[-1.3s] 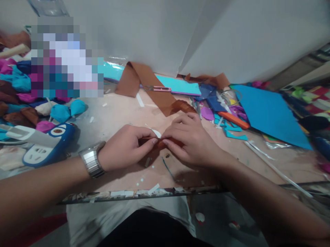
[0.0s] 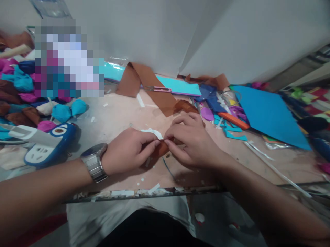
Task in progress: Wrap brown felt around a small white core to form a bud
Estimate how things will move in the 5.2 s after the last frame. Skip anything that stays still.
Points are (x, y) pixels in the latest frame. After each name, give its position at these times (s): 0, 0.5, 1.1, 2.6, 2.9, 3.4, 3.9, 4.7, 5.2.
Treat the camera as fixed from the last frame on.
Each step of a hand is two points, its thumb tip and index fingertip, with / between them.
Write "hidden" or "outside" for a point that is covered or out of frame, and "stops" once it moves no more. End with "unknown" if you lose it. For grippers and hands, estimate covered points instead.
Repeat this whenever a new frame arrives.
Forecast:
left hand: (159, 143)/(154, 155) (160, 146)/(156, 156) (159, 146)/(161, 154) (156, 144)/(150, 151) (157, 144)/(155, 148) (159, 145)/(158, 149) (158, 146)/(159, 148) (158, 149)/(156, 152) (161, 147)/(161, 150)

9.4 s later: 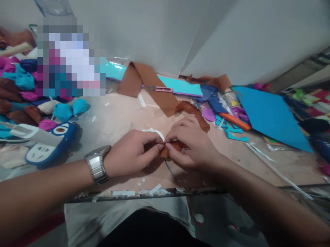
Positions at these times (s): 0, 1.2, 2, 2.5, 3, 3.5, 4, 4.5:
left hand: (162, 147)/(158, 156) (165, 147)/(160, 155) (166, 141)/(161, 151) (163, 146)/(158, 148) (163, 136)/(158, 151) (163, 144)/(160, 149) (161, 141)/(159, 142) (162, 139)/(160, 140)

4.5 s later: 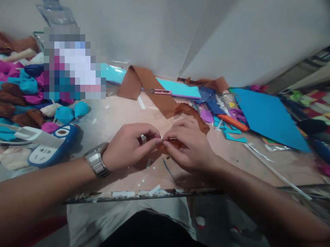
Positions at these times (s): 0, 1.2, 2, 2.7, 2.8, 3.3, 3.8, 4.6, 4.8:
small white core strip: (160, 138) (158, 139) hidden hidden hidden hidden hidden (151, 141) hidden

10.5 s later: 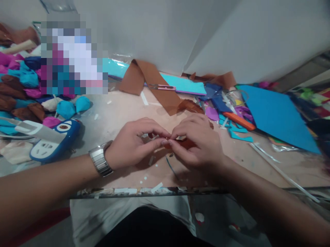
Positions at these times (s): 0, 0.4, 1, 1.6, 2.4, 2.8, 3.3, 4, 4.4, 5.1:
crumpled brown felt strip: (171, 144) (171, 144) (171, 145) (171, 145) (164, 134) (165, 135) (168, 138) stops
left hand: (169, 142)/(171, 138) (168, 142)/(171, 138) (168, 142)/(166, 141) (166, 142)/(166, 141) (159, 124)/(157, 127) (159, 126)/(159, 129) (162, 131)/(162, 130) (163, 133)/(164, 130) (162, 129)/(160, 131) (161, 130)/(160, 129)
right hand: (170, 139)/(173, 141) (170, 139)/(174, 141) (169, 140)/(173, 142) (169, 140)/(173, 142) (162, 131)/(160, 132) (162, 131)/(164, 131) (165, 134)/(166, 135) stops

